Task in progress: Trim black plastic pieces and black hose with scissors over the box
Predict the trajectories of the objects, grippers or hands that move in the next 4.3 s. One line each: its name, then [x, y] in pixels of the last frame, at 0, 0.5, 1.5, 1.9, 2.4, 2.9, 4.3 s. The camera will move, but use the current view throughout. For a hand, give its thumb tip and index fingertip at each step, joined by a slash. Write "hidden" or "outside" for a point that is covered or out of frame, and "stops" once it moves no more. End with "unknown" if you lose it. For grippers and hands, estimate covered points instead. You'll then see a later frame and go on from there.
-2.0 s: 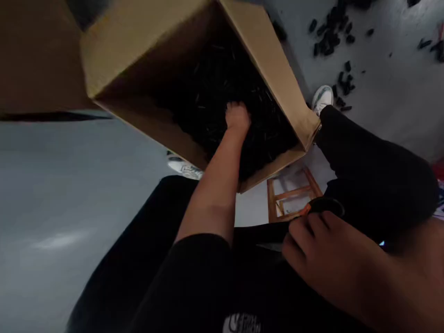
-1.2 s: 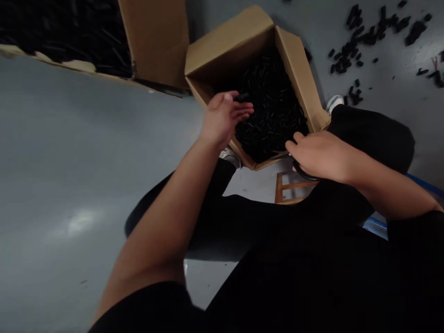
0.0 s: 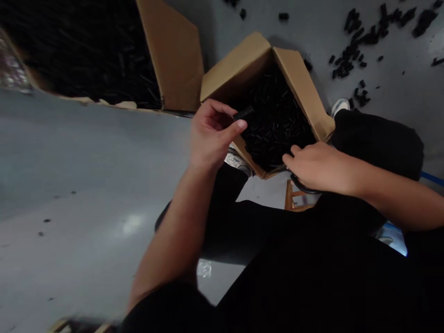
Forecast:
black scissors with orange trim: [291, 172] [274, 138] [260, 119] [260, 120] [254, 127] [256, 127] [266, 117]
short black plastic piece: [243, 114] [239, 113] [228, 103] [238, 106] [232, 116] [232, 118] hidden
left hand: [249, 119]/[232, 116] [247, 123]/[228, 121] [233, 109]/[222, 113] [240, 112]/[231, 123] [235, 115]/[222, 126] [242, 127]/[229, 125] [259, 147]/[262, 149]
right hand: [297, 171]/[290, 164] [255, 147]/[263, 137] [243, 139]/[244, 119] [235, 131]/[243, 106] [234, 144]/[252, 127] [236, 140]/[259, 132] [254, 130]/[268, 121]

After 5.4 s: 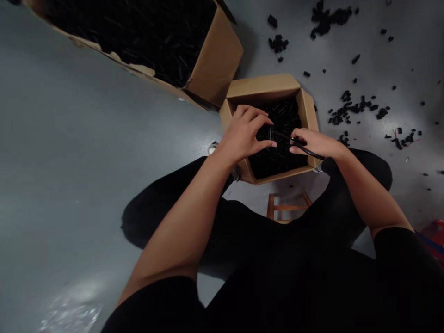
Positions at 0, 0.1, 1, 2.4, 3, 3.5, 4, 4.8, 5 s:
short black plastic piece: [270, 133] [272, 137] [273, 126] [283, 132] hidden hidden hidden hidden hidden
left hand: [280, 146]/[270, 129] [281, 149]/[273, 132] [276, 129]/[275, 133] [285, 125]/[276, 141] [287, 137]/[276, 148] [285, 150]/[278, 153] [280, 153]/[277, 157] [279, 154]/[276, 154] [278, 155]/[274, 155]
right hand: [289, 151]/[292, 145] [289, 154]/[291, 148] [283, 144]/[289, 142] [280, 146]/[288, 140] [284, 147]/[289, 142] [286, 150]/[287, 145] stops

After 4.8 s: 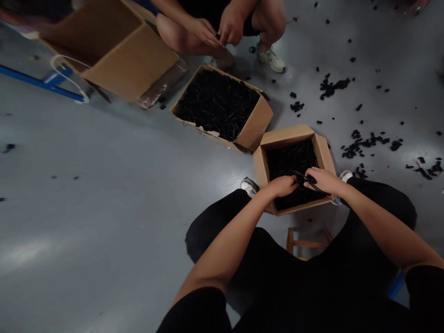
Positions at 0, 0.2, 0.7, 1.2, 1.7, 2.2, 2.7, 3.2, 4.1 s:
black scissors with orange trim: [310, 182] [310, 182] [310, 182] [311, 183] [311, 184] [310, 185] [309, 184] [310, 185] [321, 192]
left hand: [297, 185]/[295, 186] [297, 186]/[294, 186] [294, 187]/[291, 184] [292, 190]/[290, 185] [295, 190]/[288, 190] [292, 194]/[288, 191] [294, 192]/[288, 191] [294, 191]/[288, 191] [286, 178]/[278, 177]
right hand: [305, 183]/[306, 180] [305, 183]/[307, 180] [305, 184]/[307, 180] [308, 187]/[310, 182] [308, 189]/[310, 183] [307, 190]/[308, 184] [307, 190]/[308, 183] [308, 190]/[309, 183] [321, 197]/[321, 190]

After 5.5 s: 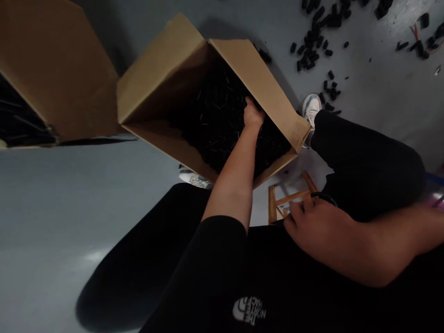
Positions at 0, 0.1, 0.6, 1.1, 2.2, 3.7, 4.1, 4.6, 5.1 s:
black scissors with orange trim: [305, 205] [300, 205] [285, 188] [254, 175] [227, 167] [223, 180] [217, 185] stops
short black plastic piece: hidden hidden [209, 123] [191, 173] [184, 160] [188, 180] [175, 190] [184, 181] [164, 193]
left hand: [266, 109]/[257, 98] [264, 110]/[254, 99] [219, 134]/[211, 111] [211, 188]/[190, 154] [198, 166]/[176, 159] [181, 179]/[178, 174] [155, 195]/[169, 184] [182, 187]/[176, 177] [159, 204]/[159, 191]
right hand: [299, 223]/[294, 222] [302, 217]/[293, 218] [296, 191]/[285, 181] [262, 190]/[251, 169] [230, 185]/[224, 163] [209, 195]/[213, 168] [212, 199]/[213, 176] [213, 197]/[213, 172] [218, 197]/[207, 177]

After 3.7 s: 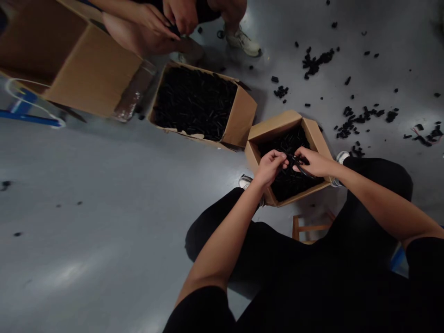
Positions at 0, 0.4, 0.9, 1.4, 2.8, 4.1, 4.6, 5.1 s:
left hand: [290, 155]/[282, 157] [288, 153]/[280, 159] [292, 156]/[282, 157] [288, 156]/[278, 158] [290, 159]/[283, 158] [285, 162]/[285, 165] [286, 162]/[285, 168] [286, 157]/[284, 165]

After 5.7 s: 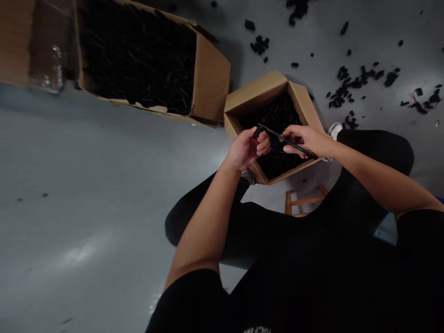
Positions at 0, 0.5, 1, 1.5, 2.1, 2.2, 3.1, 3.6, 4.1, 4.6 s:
black scissors with orange trim: [287, 141] [306, 120] [318, 174] [313, 163] [307, 152] [307, 151] [300, 142] [301, 135] [301, 137] [296, 132]
short black plastic piece: hidden hidden hidden hidden [259, 125] [260, 128] [257, 129] [268, 129] [272, 130] [269, 117]
left hand: [260, 120]/[261, 140] [267, 159]/[263, 156] [269, 137]/[270, 136] [276, 117]/[273, 114] [261, 129]/[262, 114] [266, 137]/[262, 119] [264, 140]/[259, 122] [274, 141]/[269, 119] [280, 144]/[276, 121] [272, 120]/[261, 120]
right hand: [280, 151]/[283, 141] [302, 132]/[305, 122] [326, 171]/[317, 170] unknown

